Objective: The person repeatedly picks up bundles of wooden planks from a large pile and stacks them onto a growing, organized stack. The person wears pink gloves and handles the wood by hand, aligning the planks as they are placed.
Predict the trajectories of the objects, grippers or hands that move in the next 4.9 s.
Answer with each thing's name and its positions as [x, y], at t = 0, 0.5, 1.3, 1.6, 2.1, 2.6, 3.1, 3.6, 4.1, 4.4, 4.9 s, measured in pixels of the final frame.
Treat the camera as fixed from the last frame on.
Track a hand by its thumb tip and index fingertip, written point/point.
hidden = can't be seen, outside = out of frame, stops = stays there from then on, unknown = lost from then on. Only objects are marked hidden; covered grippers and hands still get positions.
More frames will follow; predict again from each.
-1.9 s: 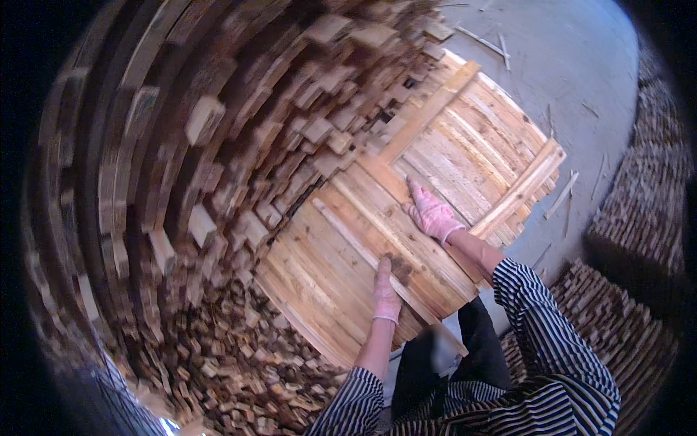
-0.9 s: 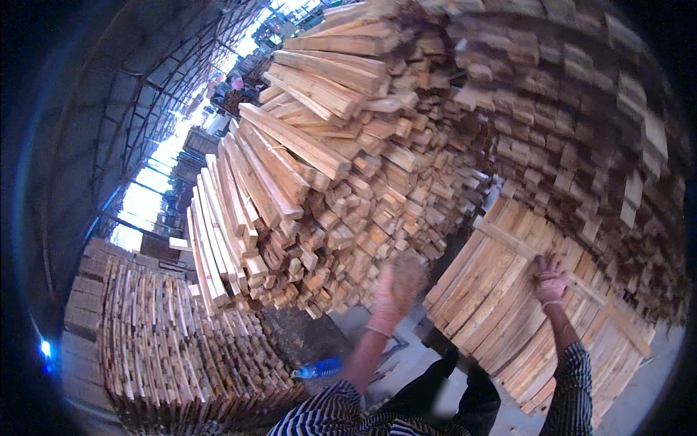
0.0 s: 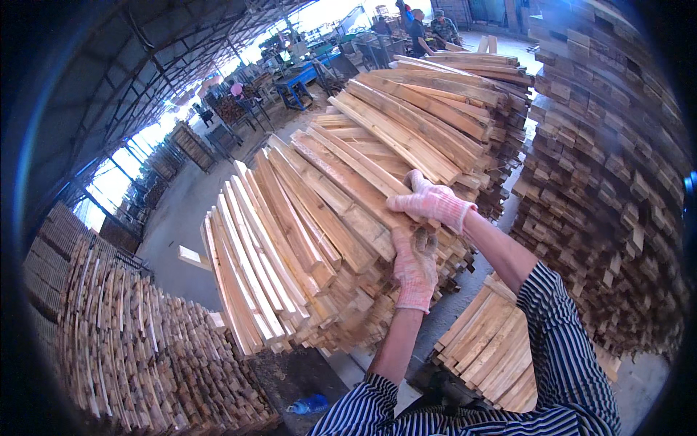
light wooden plank: [368, 168] [377, 182] [439, 228] [521, 232] [537, 320] [555, 358] [570, 380] [574, 381] [571, 382] [577, 386] [577, 386]
brown wooden plank: [354, 183] [364, 202] [423, 250] [497, 251] [508, 312] [510, 347] [521, 385] [530, 390] [525, 393] [548, 396] [582, 384]
long pale wooden slat: [332, 198] [332, 198] [392, 254] [446, 202] [533, 268] [521, 284] [541, 345] [550, 352] [553, 358] [568, 366] [543, 385]
left hand: [392, 231]/[414, 220] [386, 278]/[422, 258] [418, 263]/[427, 258] [484, 307]/[489, 289] [514, 297]/[529, 306] [505, 338]/[513, 319] [538, 349]/[534, 350] [547, 353]/[539, 357] [543, 354]/[539, 360] [557, 361]/[553, 365] [539, 362]/[534, 365]
right hand: [393, 208]/[410, 177] [405, 246]/[418, 198] [484, 336]/[489, 275] [507, 310]/[529, 257] [519, 341]/[548, 315] [533, 378]/[545, 368] [567, 380]/[568, 380] [563, 382]/[578, 379] [570, 381]/[572, 379] [545, 400]/[558, 388] [572, 387]/[579, 380]

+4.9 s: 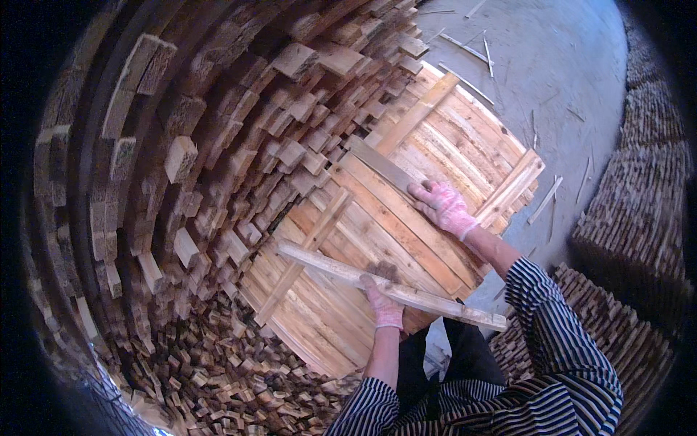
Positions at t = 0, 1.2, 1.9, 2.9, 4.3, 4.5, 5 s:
brown wooden plank: [419, 196] hidden hidden hidden [432, 203] stops
long pale wooden slat: [390, 290] [309, 240] [299, 239] stops
bundle of wooden planks: [161, 394] [161, 394] [161, 394] [169, 401] [312, 294] [365, 282] [370, 269]
tan wooden plank: hidden hidden hidden outside [289, 320] [395, 263] [444, 170]
left hand: [361, 275]/[372, 264] [270, 285]/[263, 273] [184, 425]/[182, 425] [165, 430]/[166, 410] [304, 320]/[306, 303] [350, 282]/[359, 270] [369, 256]/[374, 250]
right hand: [422, 206]/[415, 186] [321, 241]/[295, 241] [245, 374]/[219, 356] [170, 429]/[164, 406] [315, 345]/[323, 286] [393, 282]/[405, 236] [439, 173]/[442, 168]

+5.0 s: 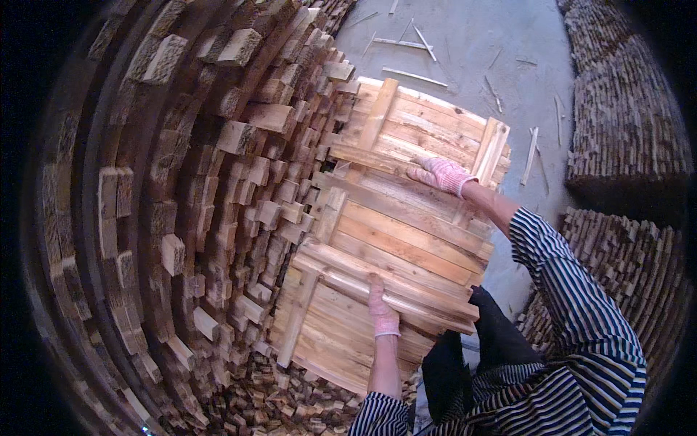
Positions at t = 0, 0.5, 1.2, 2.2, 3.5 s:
bundle of wooden planks: [383, 288] [394, 270] [410, 261] [408, 182] hidden
tan wooden plank: [412, 174] [405, 199] stops
left hand: [374, 278]/[378, 270] [383, 264]/[384, 259] [413, 259]/[418, 248] [441, 209]/[398, 201] outside
right hand: [409, 178]/[413, 171] [403, 278]/[389, 241] [430, 240]/[418, 199] [420, 182]/[409, 168] outside/[302, 431]

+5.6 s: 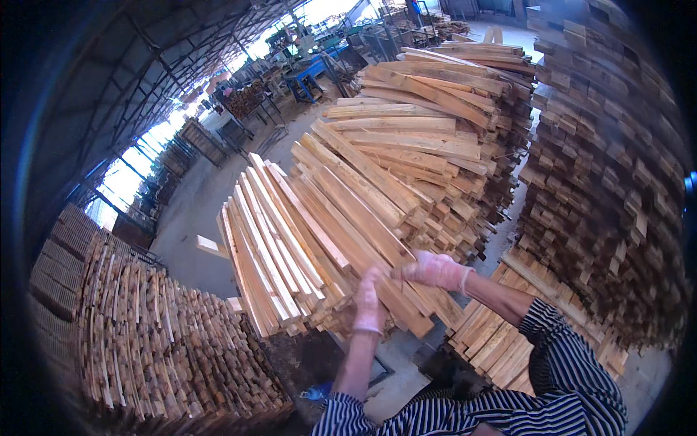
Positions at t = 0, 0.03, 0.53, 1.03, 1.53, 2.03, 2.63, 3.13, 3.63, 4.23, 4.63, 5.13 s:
bundle of wooden planks: [368, 245] [368, 252] [420, 269] [530, 317] [559, 314] [539, 368] [535, 367] [534, 366] [527, 363] [532, 363] [537, 365] [570, 379]
tan wooden plank: hidden hidden hidden hidden [560, 327] [572, 384] [581, 379] [581, 379] [581, 379] [581, 379] [581, 379] hidden
long yellowish wooden plank: hidden hidden hidden hidden [570, 304] [569, 365] [569, 365] [569, 364] [573, 383] [592, 396] [587, 392] [588, 392]
left hand: [371, 273]/[383, 266] [376, 279]/[386, 271] [477, 331]/[471, 307] [515, 319]/[516, 310] [526, 343]/[531, 337] [548, 367]/[542, 367] [546, 364]/[539, 364] [545, 361]/[539, 360] [541, 355]/[536, 355] [546, 359]/[537, 359] [550, 360]/[544, 362] [574, 371]/[568, 370]
right hand: [394, 278]/[408, 265] [400, 287]/[411, 269] [472, 324]/[477, 279] [539, 329]/[560, 298] [563, 343]/[582, 324] [574, 380]/[582, 380] [594, 373]/[602, 366] [564, 371]/[575, 358] [568, 383]/[579, 375] [589, 395]/[598, 388] [585, 384]/[593, 380] [582, 389]/[578, 385]

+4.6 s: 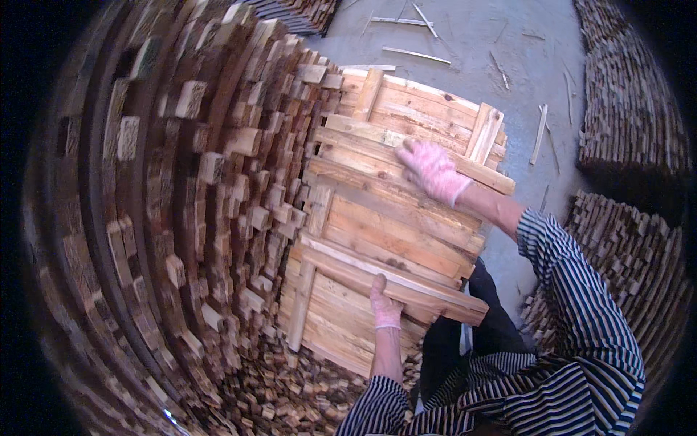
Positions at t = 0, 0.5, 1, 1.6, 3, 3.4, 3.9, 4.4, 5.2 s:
bundle of wooden planks: [392, 281] [397, 235] [410, 240] [406, 235] [403, 196] [387, 210] stops
light wooden plank: hidden [405, 220] [437, 194] [446, 160] [435, 122] stops
left hand: [378, 277]/[388, 267] [385, 234]/[391, 223] [399, 224]/[406, 216] [403, 222]/[406, 216] [460, 223]/[416, 181] [457, 217]/[417, 176] [368, 371]/[362, 362] outside outside
right hand: [407, 179]/[398, 157] [405, 235]/[406, 213] [436, 211]/[435, 176] [446, 177]/[439, 141] [421, 112]/[411, 102] [422, 110]/[410, 98] [370, 286]/[347, 270] outside outside

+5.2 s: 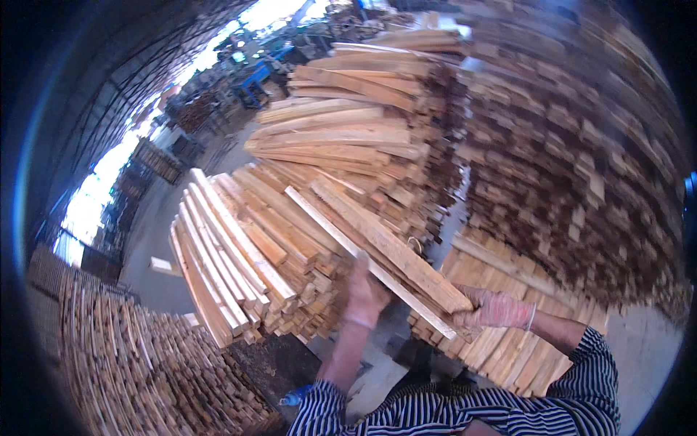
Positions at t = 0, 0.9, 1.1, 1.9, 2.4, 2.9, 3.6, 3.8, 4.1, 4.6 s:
bundle of wooden planks: [379, 253] [527, 278] [526, 309] [561, 351] [543, 346] [577, 350] [562, 341] stops
pale wooden plank: hidden hidden [517, 318] [554, 360] [578, 361] [578, 355] [578, 355] [578, 355] hidden hidden
tan wooden plank: hidden hidden hidden hidden [537, 346] [567, 354] [595, 351] [592, 345] [593, 361] hidden
left hand: [370, 262]/[384, 252] [505, 286]/[497, 265] [506, 299]/[502, 296] [555, 336]/[547, 338] [550, 333]/[541, 331] [574, 332]/[566, 338] [541, 367]/[560, 339] [542, 365]/[561, 338] [557, 367]/[572, 342] [465, 334]/[452, 320]
right hand: [448, 320]/[442, 289] [513, 316]/[519, 300] [531, 331]/[531, 320] [564, 353]/[574, 345] [588, 348]/[590, 343] [565, 360]/[575, 351] [595, 348]/[597, 342] [594, 345]/[596, 340] [594, 358]/[600, 349] [506, 323]/[517, 304]

